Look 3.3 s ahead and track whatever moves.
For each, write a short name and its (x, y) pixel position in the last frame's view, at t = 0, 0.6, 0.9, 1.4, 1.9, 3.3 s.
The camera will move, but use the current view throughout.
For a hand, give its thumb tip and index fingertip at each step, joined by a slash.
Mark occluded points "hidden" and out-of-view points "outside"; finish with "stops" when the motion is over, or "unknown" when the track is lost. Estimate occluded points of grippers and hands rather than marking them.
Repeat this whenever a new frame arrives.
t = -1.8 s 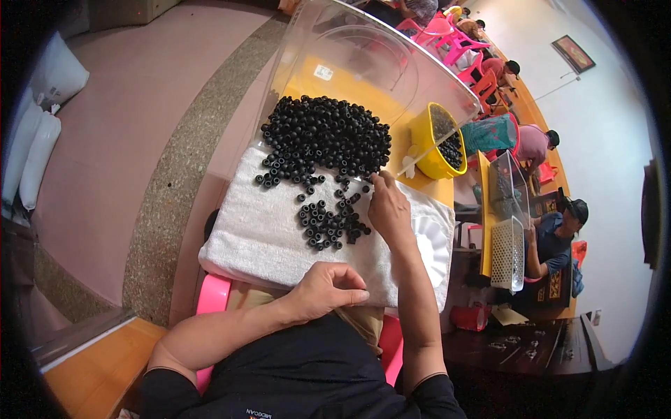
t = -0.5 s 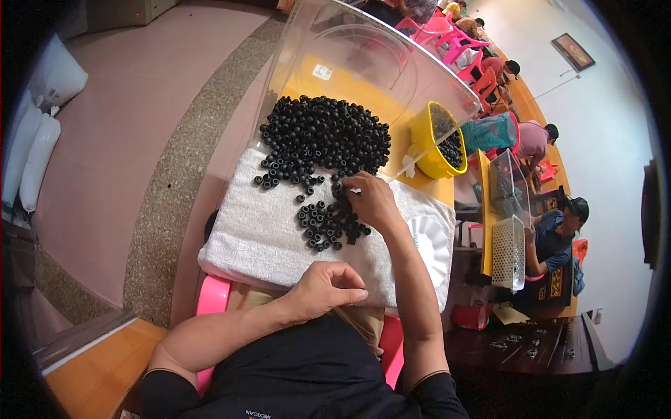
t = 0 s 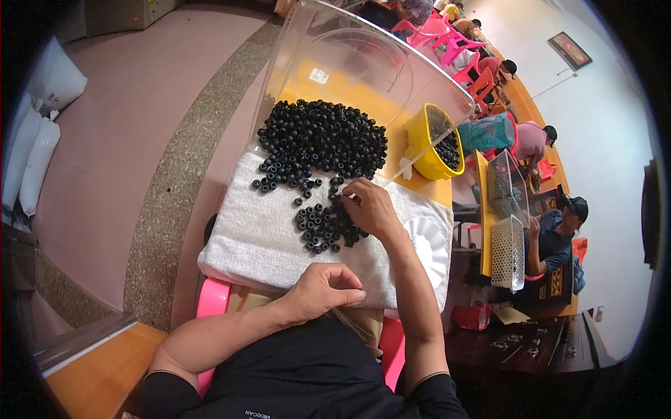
black round bead: (347, 196) (366, 236) (359, 267) (352, 270) (356, 282) (355, 282)
left hand: (361, 295)/(360, 291) (355, 287)/(354, 283) (352, 282)/(354, 273) (350, 282)/(354, 268) (353, 290)/(353, 281) (351, 287)/(345, 280)
right hand: (348, 198)/(346, 193) (367, 243)/(368, 237) (365, 264)/(364, 261) (356, 274)/(357, 268) (359, 281)/(361, 275) (359, 286)/(358, 279)

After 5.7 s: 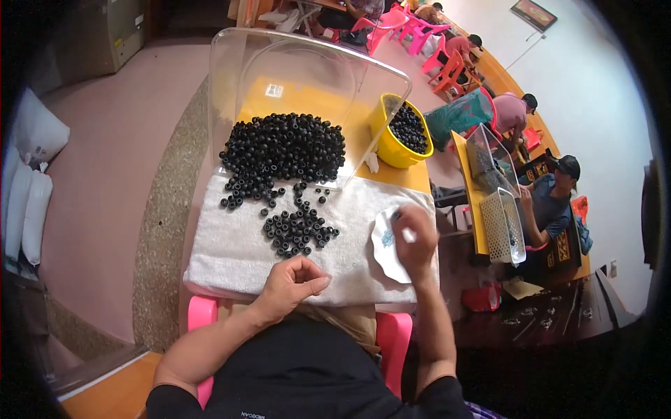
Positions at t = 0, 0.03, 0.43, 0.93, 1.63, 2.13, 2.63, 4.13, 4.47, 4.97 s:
black round bead: (322, 200) (322, 200) (322, 200) (322, 200) (317, 259) (322, 272) (326, 277) (323, 271) (326, 277) (330, 284)
left hand: (325, 283)/(322, 277) (324, 283)/(322, 277) (322, 282)/(319, 277) (324, 280)/(320, 278) (316, 264)/(313, 259) (323, 278)/(320, 268) (321, 280)/(320, 272) (319, 274)/(320, 267) (323, 281)/(324, 273) (330, 292)/(325, 283)
right hand: (397, 219)/(400, 212) (409, 203)/(411, 197) (410, 164)/(414, 156) (336, 205)/(336, 197) (328, 271)/(323, 257) (326, 289)/(325, 267) (330, 284)/(334, 271) (361, 271)/(355, 262) (353, 272)/(349, 264) (336, 286)/(334, 282)

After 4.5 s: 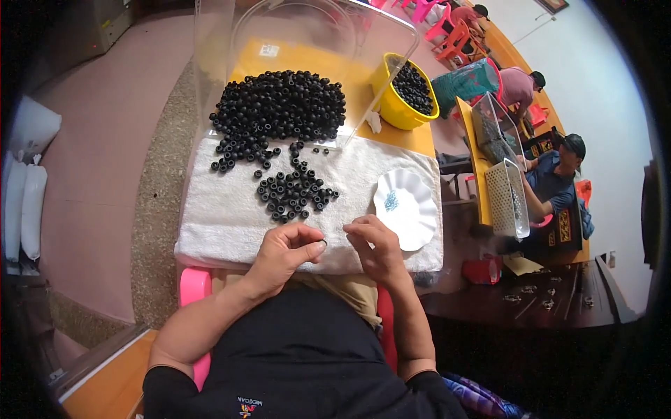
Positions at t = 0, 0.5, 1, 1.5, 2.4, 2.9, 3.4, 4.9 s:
small black cap: (316, 150) (316, 150) (316, 150) (316, 150) hidden hidden hidden (332, 235)
left hand: (320, 247)/(321, 239) (328, 259)/(323, 249) (323, 252)/(317, 245) (323, 247)/(317, 242) (325, 252)/(318, 245) (325, 251)/(318, 244) (324, 248)/(317, 243) (324, 246)/(325, 239)
right hand: (352, 237)/(348, 228) (335, 252)/(333, 249) (332, 255)/(327, 248) (334, 167)/(333, 160) (336, 175)/(333, 172) (332, 179)/(329, 175) (338, 180)/(332, 173) (339, 232)/(334, 227)

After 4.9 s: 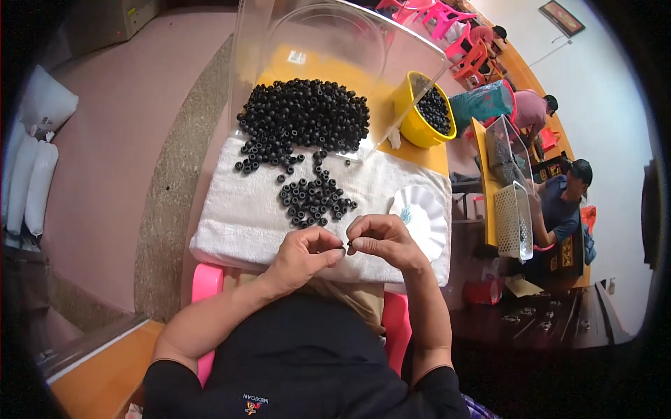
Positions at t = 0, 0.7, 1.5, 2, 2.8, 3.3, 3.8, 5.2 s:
right hand: (356, 242)/(351, 237) (347, 254)/(345, 251) (339, 259)/(342, 248) (342, 261)/(343, 251) (439, 138)/(440, 131) (346, 181)/(340, 172) (338, 181)/(332, 174) (343, 247)/(336, 237)

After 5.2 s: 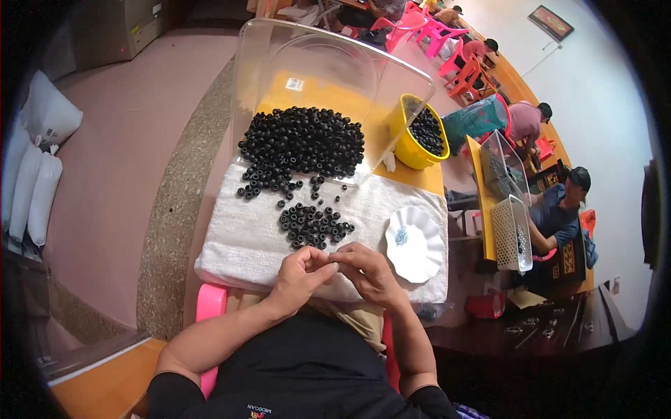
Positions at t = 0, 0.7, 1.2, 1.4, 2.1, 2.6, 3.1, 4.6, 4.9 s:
black round bead: (332, 259) (334, 271) (340, 276) (340, 277) (342, 278) (343, 278) (348, 286) (345, 280) (345, 276)
tiny blue ring: hidden hidden hidden hidden hidden (402, 247) (349, 282) hidden hidden
left hand: (334, 266)/(330, 261) (333, 273)/(331, 266) (336, 279)/(335, 274) (336, 280)/(335, 274) (338, 282)/(337, 277) (339, 282)/(338, 277) (344, 286)/(343, 279) (341, 283)/(340, 278) (339, 278)/(338, 273)
right hand: (341, 267)/(335, 258) (339, 281)/(340, 269) (407, 252)/(406, 244) (404, 251)/(403, 245) (410, 260)/(410, 258) (403, 261)/(401, 254) (354, 285)/(352, 279) (348, 287)/(345, 279) (351, 275)/(349, 267)

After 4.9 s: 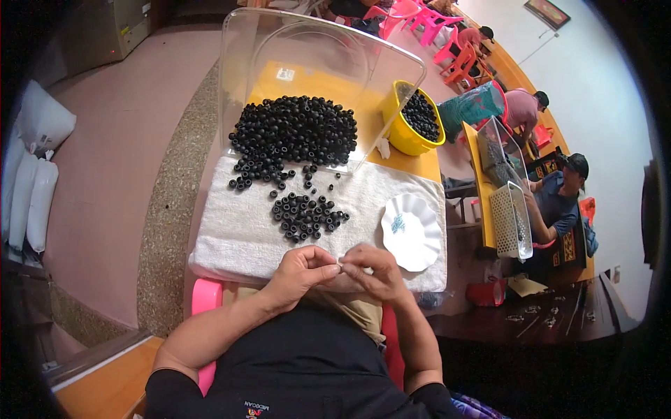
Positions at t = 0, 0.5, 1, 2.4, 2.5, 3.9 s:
black round bead: (340, 266) (340, 269) (341, 268) (342, 269) (342, 269) (346, 280)
small black cap: (330, 188) (332, 188) (334, 189) (342, 266) (342, 266) (347, 278)
left hand: (334, 269)/(333, 264) (338, 272)/(335, 267) (338, 271)/(336, 267) (339, 276)/(341, 269) (339, 276)/(341, 269) (341, 283)/(338, 276)
right hand: (346, 265)/(344, 257) (336, 188)/(336, 186) (342, 194)/(337, 189) (344, 264)/(339, 262) (344, 264)/(339, 262) (353, 277)/(351, 276)

